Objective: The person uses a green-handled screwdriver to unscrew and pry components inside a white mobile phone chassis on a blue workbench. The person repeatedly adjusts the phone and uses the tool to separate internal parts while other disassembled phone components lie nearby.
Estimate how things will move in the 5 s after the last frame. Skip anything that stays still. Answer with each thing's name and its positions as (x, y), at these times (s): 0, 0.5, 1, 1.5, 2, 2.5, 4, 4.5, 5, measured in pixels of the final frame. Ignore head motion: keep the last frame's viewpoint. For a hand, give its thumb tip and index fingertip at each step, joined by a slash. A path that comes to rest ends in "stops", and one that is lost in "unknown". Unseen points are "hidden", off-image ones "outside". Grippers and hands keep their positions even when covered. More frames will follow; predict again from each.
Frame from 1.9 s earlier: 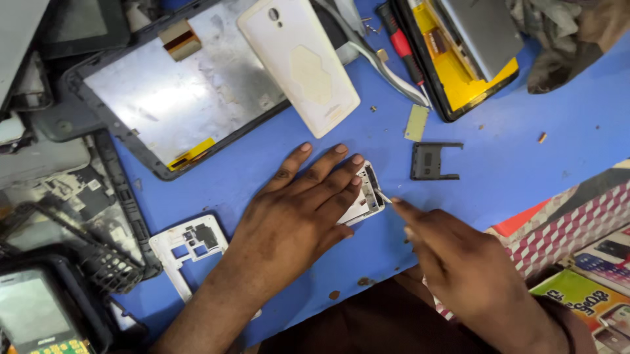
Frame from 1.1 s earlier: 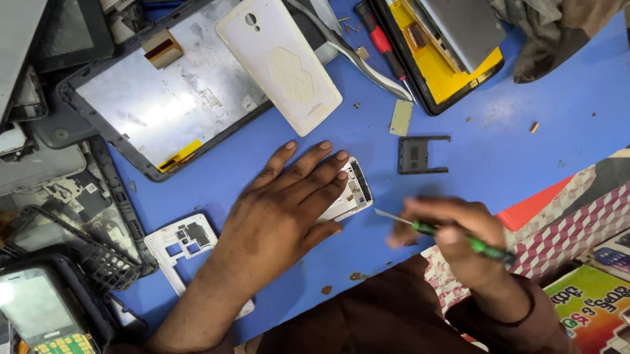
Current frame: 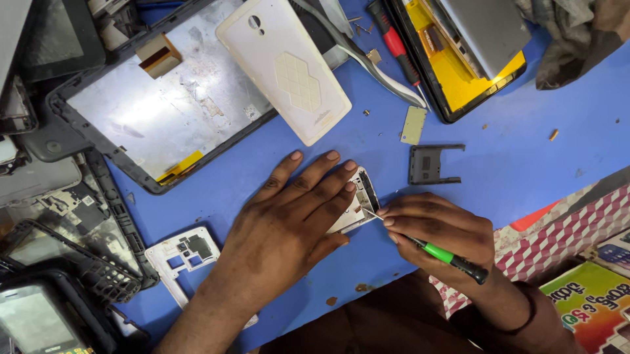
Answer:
green and black screwdriver: (429, 249) (429, 249) (427, 248) (430, 249) (428, 250) (430, 251) (425, 248) (456, 233) (458, 229)
right hand: (388, 234)/(390, 219) (388, 227)/(390, 216) (387, 225)/(387, 216) (388, 226)/(389, 217) (388, 228)/(387, 216) (389, 226)/(390, 218) (381, 224)/(378, 211) (410, 229)/(423, 209) (460, 246)/(425, 211)

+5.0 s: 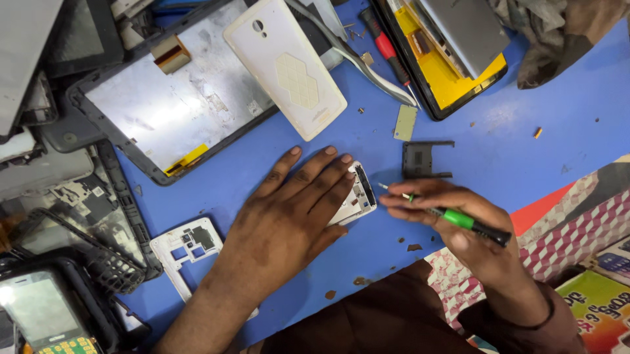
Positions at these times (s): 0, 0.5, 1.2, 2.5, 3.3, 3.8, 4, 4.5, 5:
green and black screwdriver: (449, 214) (428, 213) (388, 208) (384, 208) (499, 239) (470, 238) (456, 235) (436, 242) (433, 244)
white phone chassis: (326, 204) (327, 197) (321, 196) stops
left hand: (343, 234)/(346, 181) (340, 228)/(336, 186) (343, 231)/(339, 168) (342, 221)/(341, 165) (342, 223)/(345, 163) (329, 221)/(355, 180) (352, 250)/(356, 173) (347, 239)/(343, 174) (344, 231)/(352, 180)
right hand: (451, 229)/(418, 200) (437, 233)/(432, 180) (400, 224)/(381, 196) (384, 217)/(377, 203) (497, 225)/(467, 214) (506, 254)/(421, 227) (421, 224)/(427, 203) (398, 231)/(403, 220) (393, 231)/(400, 221)

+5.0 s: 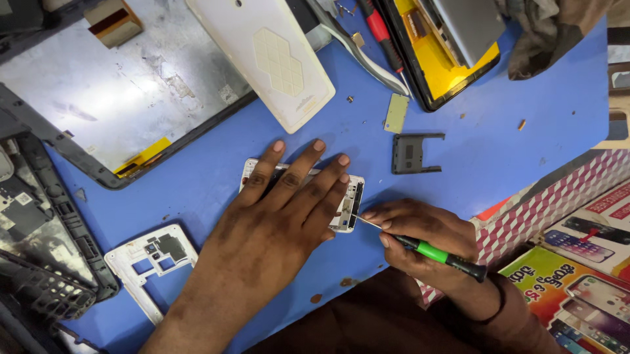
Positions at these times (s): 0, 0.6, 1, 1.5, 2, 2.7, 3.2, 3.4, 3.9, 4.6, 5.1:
left hand: (329, 238)/(338, 182) (316, 227)/(337, 186) (323, 228)/(337, 188) (329, 232)/(338, 193) (322, 229)/(338, 195) (334, 237)/(338, 195) (334, 234)/(339, 190) stops

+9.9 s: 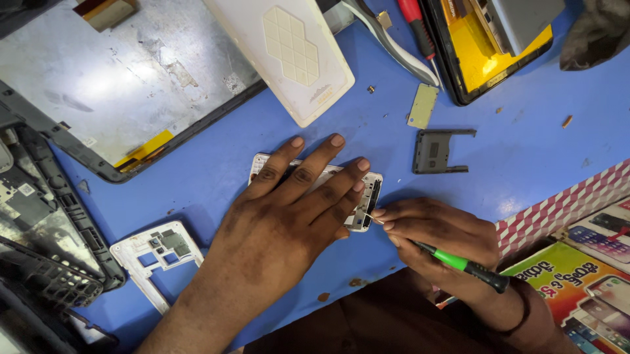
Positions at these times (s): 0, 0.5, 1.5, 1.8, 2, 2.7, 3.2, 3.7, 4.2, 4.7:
green and black screwdriver: (439, 255) (438, 251) (441, 248) (438, 250) (438, 249) (440, 244) (470, 222) (450, 249) (491, 210) (468, 265)
white phone chassis: (314, 192) (314, 192) (314, 192) (314, 192) (314, 192) (314, 192) (314, 206) (314, 218) (333, 228) (333, 228)
left hand: (352, 235)/(357, 191) (349, 232)/(356, 191) (349, 237)/(357, 191) (350, 233)/(356, 192) (348, 236)/(356, 191) (348, 239)/(357, 193) (365, 250)/(358, 221) (374, 262)/(373, 254) (344, 299)/(345, 301) (386, 288)/(379, 261)
right hand: (385, 233)/(391, 223) (388, 226)/(391, 217) (392, 228)/(392, 218) (387, 227)/(391, 215) (388, 226)/(390, 214) (394, 224)/(395, 214) (439, 233)/(421, 208) (411, 256)/(402, 240) (481, 210)/(449, 204) (428, 276)/(427, 257)

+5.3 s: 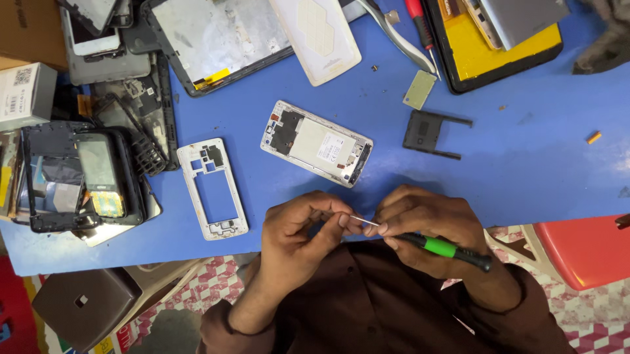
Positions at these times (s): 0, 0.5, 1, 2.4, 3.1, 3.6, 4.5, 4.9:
green and black screwdriver: (426, 243) (446, 225) (468, 191) (415, 156) (412, 150) (417, 153) (423, 158) (425, 148)
white phone chassis: (317, 144) (317, 144) (317, 144) (325, 141) (332, 143) stops
left hand: (344, 216)/(347, 210) (309, 221)/(319, 234) (307, 287)/(290, 279) (339, 180)/(346, 131) (337, 180)/(356, 138) (340, 173)/(355, 139) stops
right hand: (387, 240)/(383, 229) (411, 229)/(406, 215) (491, 197)/(444, 176) (403, 163)/(457, 135) (390, 159)/(444, 122) (392, 163)/(432, 113) (401, 167)/(437, 129) (402, 161)/(461, 114)

